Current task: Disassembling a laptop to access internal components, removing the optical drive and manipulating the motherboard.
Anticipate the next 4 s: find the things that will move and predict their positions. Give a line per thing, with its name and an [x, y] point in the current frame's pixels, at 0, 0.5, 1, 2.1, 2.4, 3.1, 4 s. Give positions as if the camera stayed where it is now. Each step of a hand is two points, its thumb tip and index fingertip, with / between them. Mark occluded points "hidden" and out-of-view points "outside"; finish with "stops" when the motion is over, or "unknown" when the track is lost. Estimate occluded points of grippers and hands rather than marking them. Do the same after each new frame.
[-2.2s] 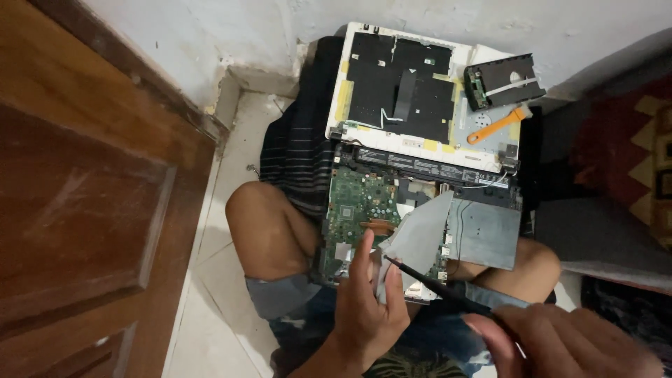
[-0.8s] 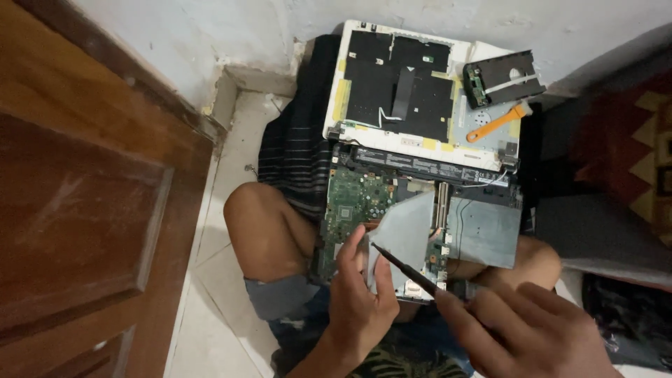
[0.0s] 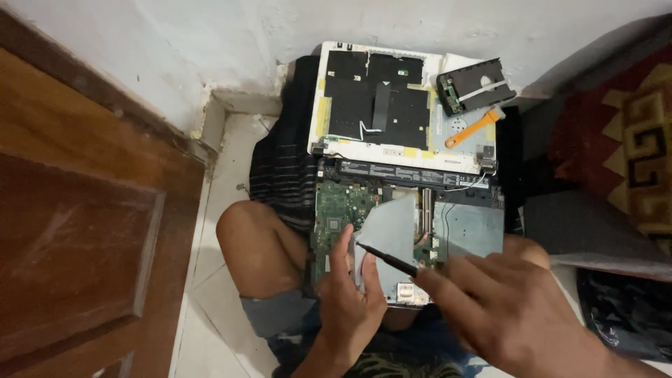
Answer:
silver optical drive: [388, 242] [389, 241] [391, 242] [393, 248] [395, 248] [405, 253] [413, 238]
black screwdriver: [413, 271] [414, 258] [418, 269] [417, 277] [417, 276] [426, 273] [448, 275]
left hand: [372, 261]/[350, 227] [372, 259]/[350, 227] [374, 260]/[346, 226] [373, 266]/[345, 232] [376, 266]/[344, 231] [389, 267]/[362, 230] [393, 255]/[375, 221]
right hand: [436, 299]/[422, 275] [416, 278]/[459, 286] [422, 301]/[433, 262] [415, 299]/[450, 306] [419, 305]/[434, 285] [420, 290]/[440, 288] [455, 295]/[465, 269]

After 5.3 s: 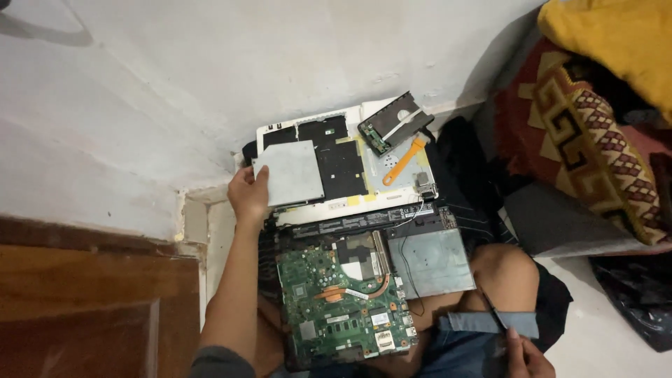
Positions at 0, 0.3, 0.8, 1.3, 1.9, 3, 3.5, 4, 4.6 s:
black screwdriver: [496, 316] [497, 320] [511, 321] [512, 333] [429, 375] [349, 356] [389, 334] [392, 334] [461, 265]
left hand: [264, 167]/[262, 170] [266, 173]/[261, 196] [296, 262]/[289, 248] [324, 297]/[320, 291] [319, 297]/[316, 298] [329, 298]/[325, 295] [336, 303]/[335, 289] stops
right hand: [513, 330]/[502, 345] [513, 330]/[506, 348] [524, 332]/[515, 350] [524, 338]/[525, 341] outside/[432, 374] [355, 370]/[353, 357] [402, 348]/[402, 340] [400, 347]/[404, 335] [439, 273]/[450, 301]

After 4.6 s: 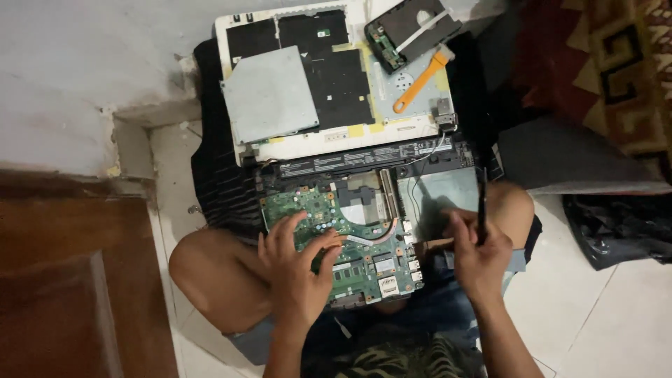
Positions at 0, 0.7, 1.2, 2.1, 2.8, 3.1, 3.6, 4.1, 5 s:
black screwdriver: [482, 208] [443, 177] [481, 203] [468, 180] [394, 265] [368, 261] [368, 268] [357, 257] [343, 256]
left hand: [337, 246]/[336, 235] [340, 247]/[336, 235] [337, 247]/[334, 235] [336, 247]/[335, 236] [324, 249]/[325, 238] stops
right hand: [454, 216]/[466, 246] [425, 195]/[431, 194] [442, 217]/[458, 215] [448, 194]/[454, 198] [408, 282]/[404, 261] [378, 279]/[378, 259] [373, 283]/[377, 268] [391, 275]/[387, 285] [391, 285]/[345, 271]

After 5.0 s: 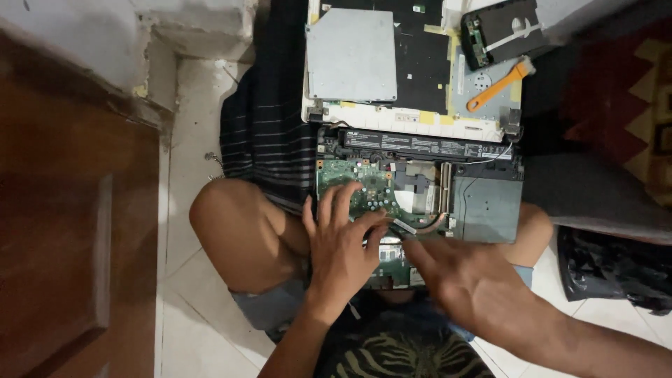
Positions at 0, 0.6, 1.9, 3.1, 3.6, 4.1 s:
black screwdriver: [406, 238] [418, 239] [419, 244] [417, 241] [413, 240] [422, 239]
right hand: [451, 276]/[410, 253] [424, 246]/[425, 236] [417, 272]/[414, 242] [432, 255]/[435, 253] [435, 262]/[416, 243] [434, 258]/[429, 244]

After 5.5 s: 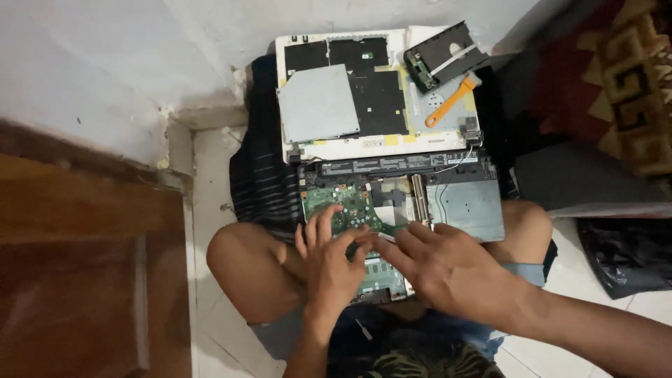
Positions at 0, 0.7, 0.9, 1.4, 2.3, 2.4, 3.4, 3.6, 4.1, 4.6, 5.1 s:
black screwdriver: [380, 240] [388, 241] [412, 240] [457, 254] [545, 271] [547, 270] [515, 241] [501, 217] [472, 210] [486, 206] [480, 191]
left hand: [368, 241]/[369, 232] [369, 240]/[366, 241] [372, 241]/[368, 237] [406, 254]/[403, 241] [461, 213]/[461, 206] [464, 212]/[463, 204] [363, 253]/[360, 238] stops
right hand: [402, 261]/[372, 234] [411, 255]/[386, 236] [420, 248]/[415, 222] [480, 256]/[476, 240] [564, 275]/[563, 266] [566, 274]/[565, 264] [514, 240]/[518, 238] [514, 227]/[517, 230] [486, 220]/[485, 223] [502, 219]/[502, 222] [496, 199]/[496, 202]

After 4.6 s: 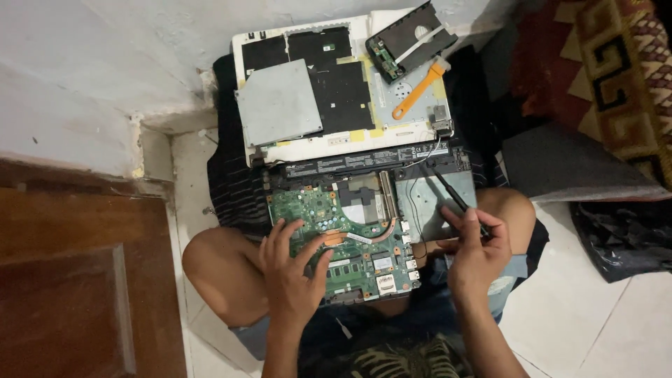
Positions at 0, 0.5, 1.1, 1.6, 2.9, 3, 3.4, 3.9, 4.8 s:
black screwdriver: [458, 200] [452, 183] [443, 261] [350, 263] [311, 262] [311, 257] [306, 258] [311, 258] [302, 255]
left hand: [330, 251]/[328, 239] [329, 251]/[327, 240] [325, 250]/[322, 235] [314, 253]/[313, 240] stops
right hand: [473, 213]/[474, 216] [469, 192]/[469, 195] [441, 265]/[451, 258] [357, 274]/[357, 259] [314, 290]/[317, 288] [331, 271]/[310, 266] [323, 274]/[302, 251] [314, 282]/[307, 251] [318, 260]/[295, 246]

